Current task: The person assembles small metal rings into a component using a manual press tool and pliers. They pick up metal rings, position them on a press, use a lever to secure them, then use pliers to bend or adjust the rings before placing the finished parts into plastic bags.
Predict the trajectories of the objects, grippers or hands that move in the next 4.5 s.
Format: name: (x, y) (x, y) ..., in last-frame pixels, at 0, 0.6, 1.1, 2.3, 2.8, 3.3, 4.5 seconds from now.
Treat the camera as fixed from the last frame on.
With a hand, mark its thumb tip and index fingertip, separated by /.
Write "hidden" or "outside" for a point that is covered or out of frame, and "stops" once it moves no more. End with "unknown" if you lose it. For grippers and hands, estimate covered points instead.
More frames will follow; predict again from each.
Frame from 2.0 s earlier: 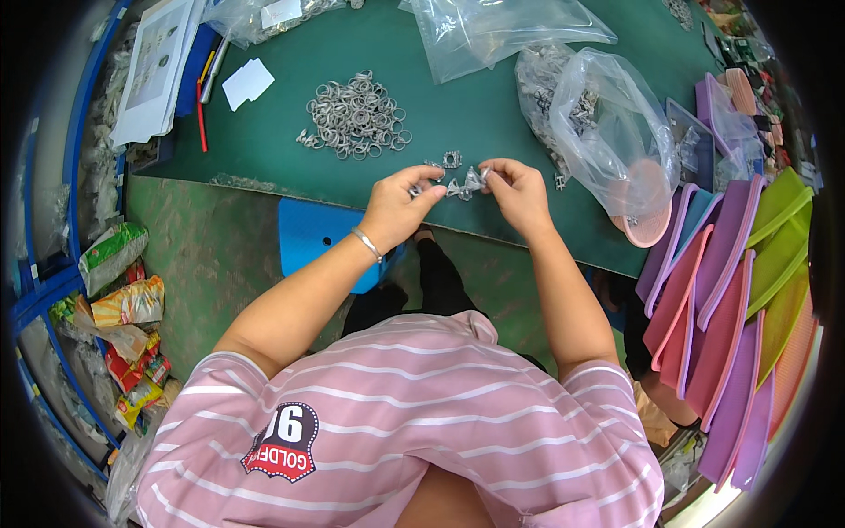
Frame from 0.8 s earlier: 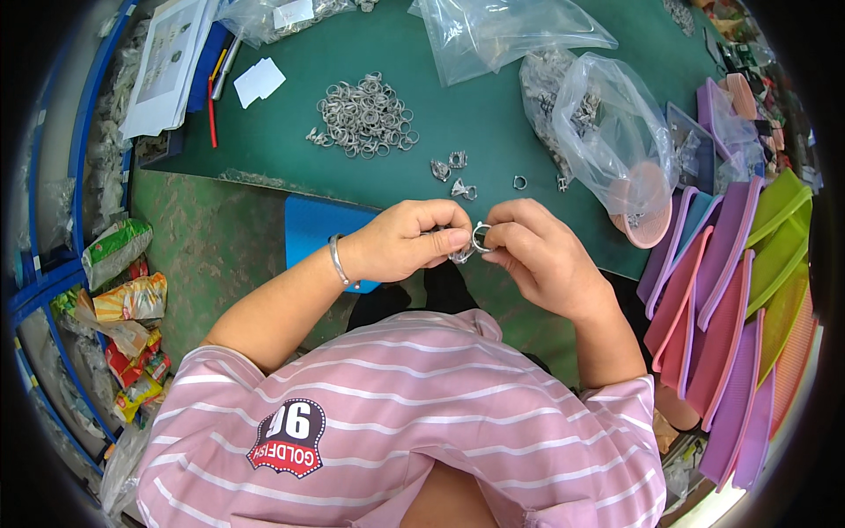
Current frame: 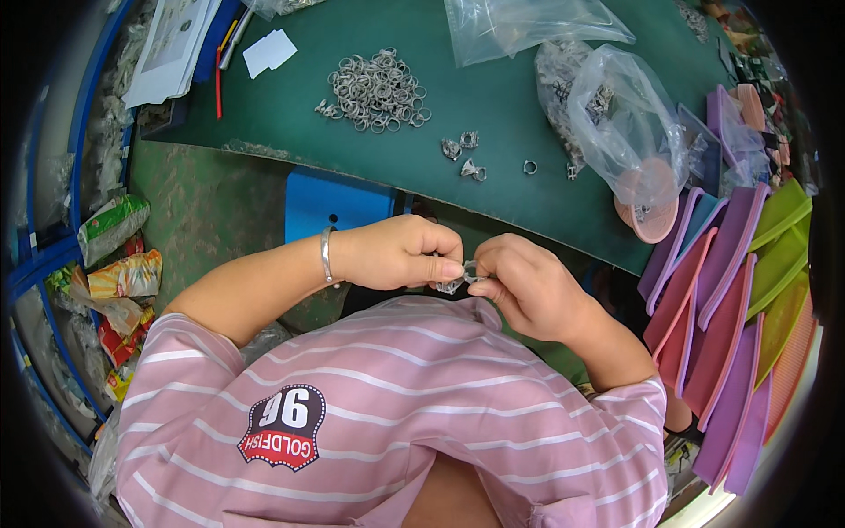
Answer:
interlocked silver rings: (473, 169) (473, 169) (475, 169) (460, 209) (496, 129) (494, 129) (489, 123)
handful of silver rings: (448, 282) (438, 192) hidden hidden (382, 129) (405, 5) outside
silver ring: (470, 272) (506, 169) hidden (503, 172) stops
left hand: (461, 278)/(443, 284) (443, 201)/(439, 198) (445, 175)/(435, 165) (452, 211)/(457, 200) (361, 97)/(400, 84) outside outside
right hand: (476, 290)/(488, 277) (509, 178)/(513, 171) (484, 187)/(490, 169) (466, 229)/(476, 228) (499, 138)/(507, 136) (491, 147)/(501, 146) (479, 151)/(489, 146)

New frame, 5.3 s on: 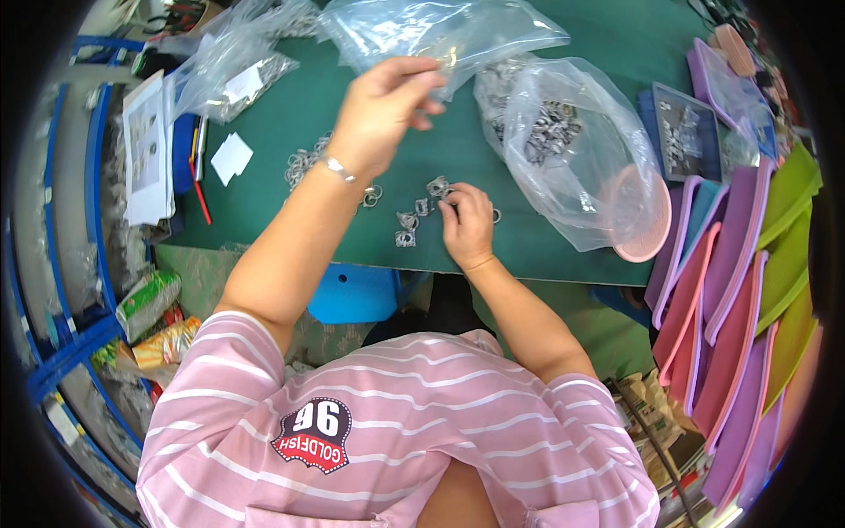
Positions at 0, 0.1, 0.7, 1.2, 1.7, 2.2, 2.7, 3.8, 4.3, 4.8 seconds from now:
interlocked silver rings: (438, 187) (446, 191) (400, 252) (403, 298) (394, 251) (386, 239) hidden (375, 245) stops
small clump of silver rings: (408, 220) (408, 220) (408, 220) (408, 220) (408, 220) (423, 225) (412, 276) (402, 351) (406, 284) (427, 198)
ornate silver ring: (422, 206) (422, 206) (422, 206) (422, 206) (443, 194) stops
left hand: (432, 81)/(436, 70) (368, 117)/(371, 106) (394, 263)/(392, 249) (405, 308)/(401, 293) (386, 255)/(384, 246) (385, 245)/(378, 226) (404, 280)/(403, 263) (393, 349)/(373, 345) (387, 299)/(386, 277) (348, 308)/(347, 302)
right hand: (443, 206)/(450, 199) (450, 206)/(460, 196) (413, 268)/(416, 257) (413, 309)/(421, 300) (446, 199)/(454, 194) (428, 225)/(424, 215) (422, 278)/(422, 264) (402, 368)/(403, 339) (417, 289)/(419, 265) (412, 246)/(413, 230)

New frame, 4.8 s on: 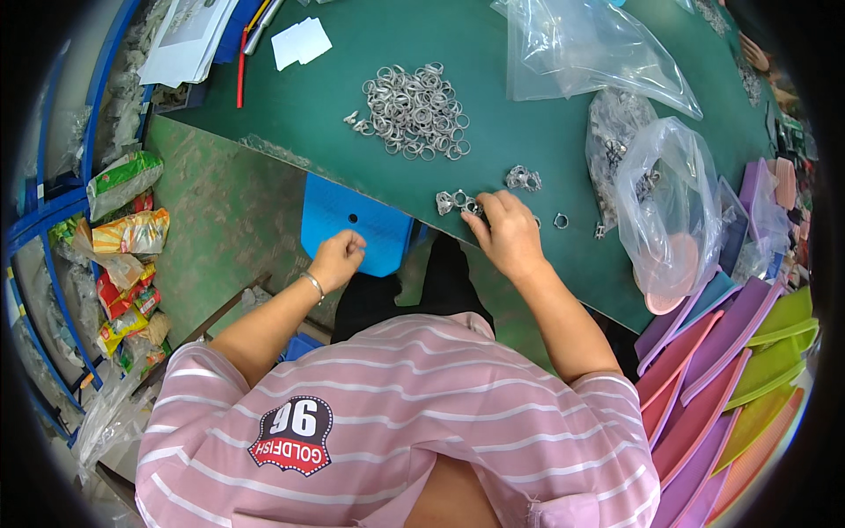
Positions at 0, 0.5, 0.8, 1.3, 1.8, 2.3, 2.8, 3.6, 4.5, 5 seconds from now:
interlocked silver rings: (450, 201) (450, 201) (443, 197) (462, 158) (510, 105) (541, 98) (534, 131) (518, 221) (600, 322) (604, 357)
square-topped silver ring: (475, 207) (508, 205) (506, 203) (502, 199) stops
left hand: (362, 251)/(361, 244) (331, 230)/(318, 208) (343, 197)/(317, 164) (350, 215)/(354, 201) (338, 122)/(335, 110) (342, 120)/(338, 110) (274, 95)/(259, 82) (231, 75)/(228, 65) (264, 87)/(264, 72) (297, 109)/(301, 100)
right hand: (475, 214)/(484, 199) (520, 206)/(520, 193) (477, 222)/(481, 193) (486, 186)/(490, 172) (518, 135)/(530, 123) (534, 126)/(549, 113) (539, 152)/(571, 144) (517, 216)/(531, 223) (603, 313)/(615, 319) (613, 341)/(618, 350)

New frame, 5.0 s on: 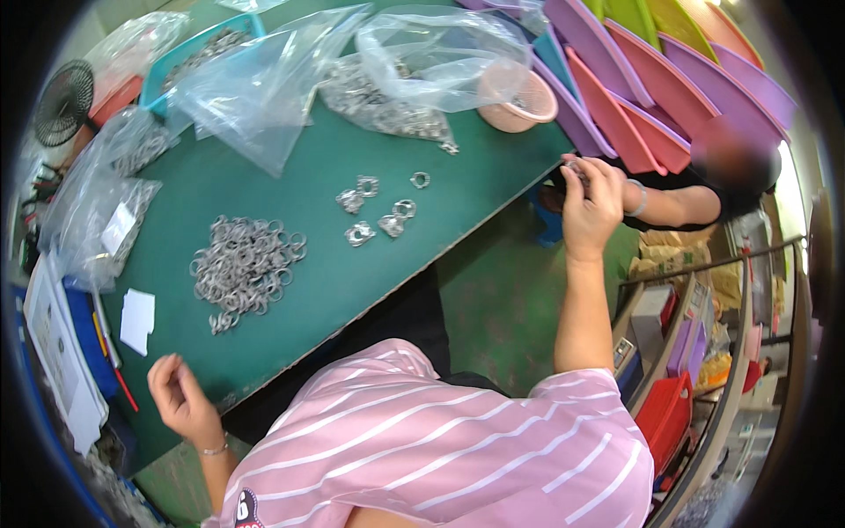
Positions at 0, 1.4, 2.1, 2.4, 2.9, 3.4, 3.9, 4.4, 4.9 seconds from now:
interlocked silver rings: (577, 173) (316, 347) (312, 360) (304, 366) (311, 363) (313, 347) (296, 358) (298, 361) (154, 276)
left hand: (181, 367)/(174, 356) (304, 352)/(304, 351) (329, 385)/(301, 362) (318, 389)/(304, 377) (287, 362)/(326, 387) (307, 342)/(327, 376) (315, 370)/(316, 396) (325, 386)/(327, 391) (164, 270)/(160, 258)
right hand: (567, 168)/(578, 164) (323, 341)/(311, 337) (320, 358)/(318, 344) (322, 388)/(296, 353) (321, 381)/(300, 348) (325, 369)/(318, 352) (320, 395)/(319, 368) (323, 387)/(321, 372) (122, 158)/(127, 152)

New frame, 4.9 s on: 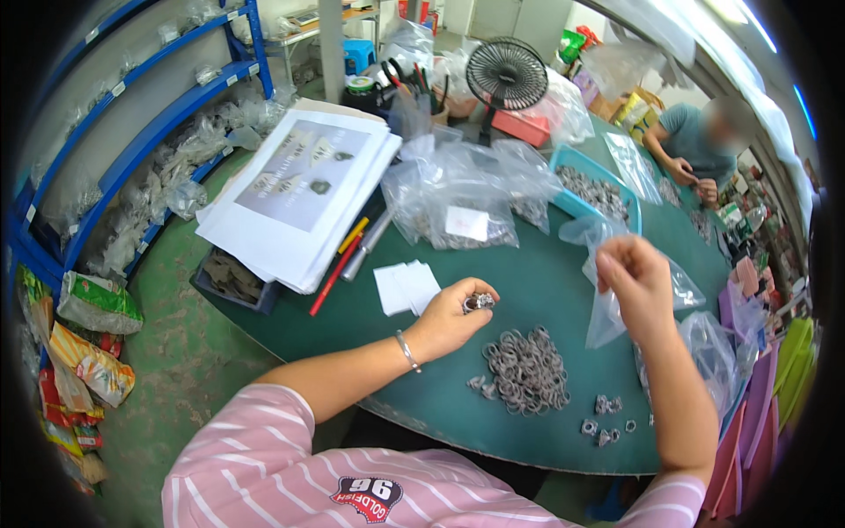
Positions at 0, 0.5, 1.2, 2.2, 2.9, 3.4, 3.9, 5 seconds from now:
black pliers: (437, 95) (434, 97) (429, 68) (493, 318) (616, 450) (552, 445) (557, 436) (586, 427)
interlocked silver rings: (478, 302) (473, 313) (473, 303) (470, 301) (547, 402) (549, 402) (548, 403) (585, 408)
left hand: (494, 313)/(497, 301) (488, 317)/(480, 302) (486, 304)/(477, 292) (478, 305)/(480, 286) (551, 383)/(560, 395) (548, 393)/(551, 390) (549, 400)/(551, 385) (597, 421)/(608, 398)
right hand: (598, 258)/(600, 257) (451, 90)/(461, 80) (450, 49)/(456, 49) (488, 385)/(522, 357) (554, 470)/(583, 435) (533, 481)/(559, 437) (540, 468)/(566, 433) (564, 426)/(589, 408)

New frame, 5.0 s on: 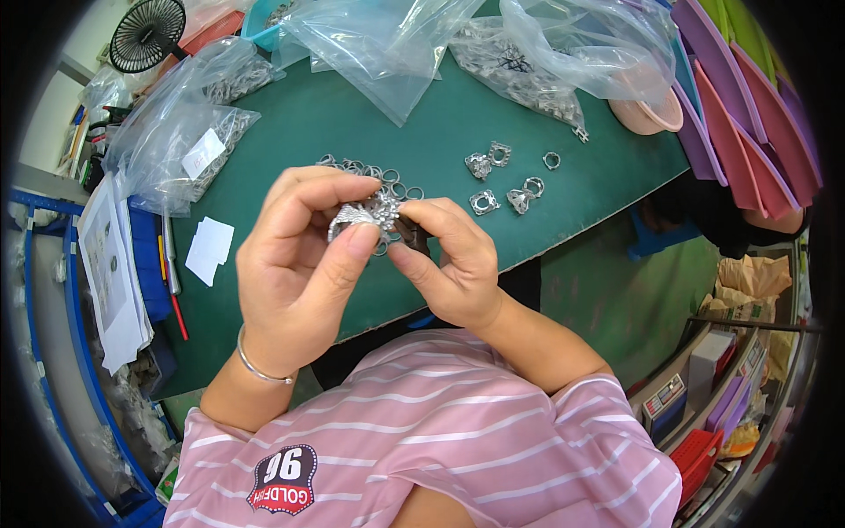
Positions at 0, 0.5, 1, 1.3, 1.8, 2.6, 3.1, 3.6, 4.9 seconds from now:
black pliers: (412, 234) (413, 225) (417, 246) (424, 239) (454, 221) (460, 194) (513, 182) (566, 134) (608, 212)
interlocked silver rings: (368, 218) (383, 211) (400, 234) (413, 226) (452, 201) (446, 176) (461, 223) (439, 141) (469, 212)
left hand: (370, 232)/(366, 184) (388, 228)/(388, 187) (396, 243)/(394, 212) (400, 223)/(402, 210) (422, 168)/(436, 181) (414, 137)/(430, 176) (449, 180)/(453, 228) (425, 116)/(443, 149) (471, 221)/(476, 195)
right hand: (393, 250)/(401, 205) (393, 242)/(401, 203) (414, 260)/(410, 208) (419, 254)/(412, 210) (421, 231)/(431, 199) (440, 214)/(445, 195) (472, 192)/(476, 185) (543, 135)/(544, 125) (581, 223)/(583, 215)

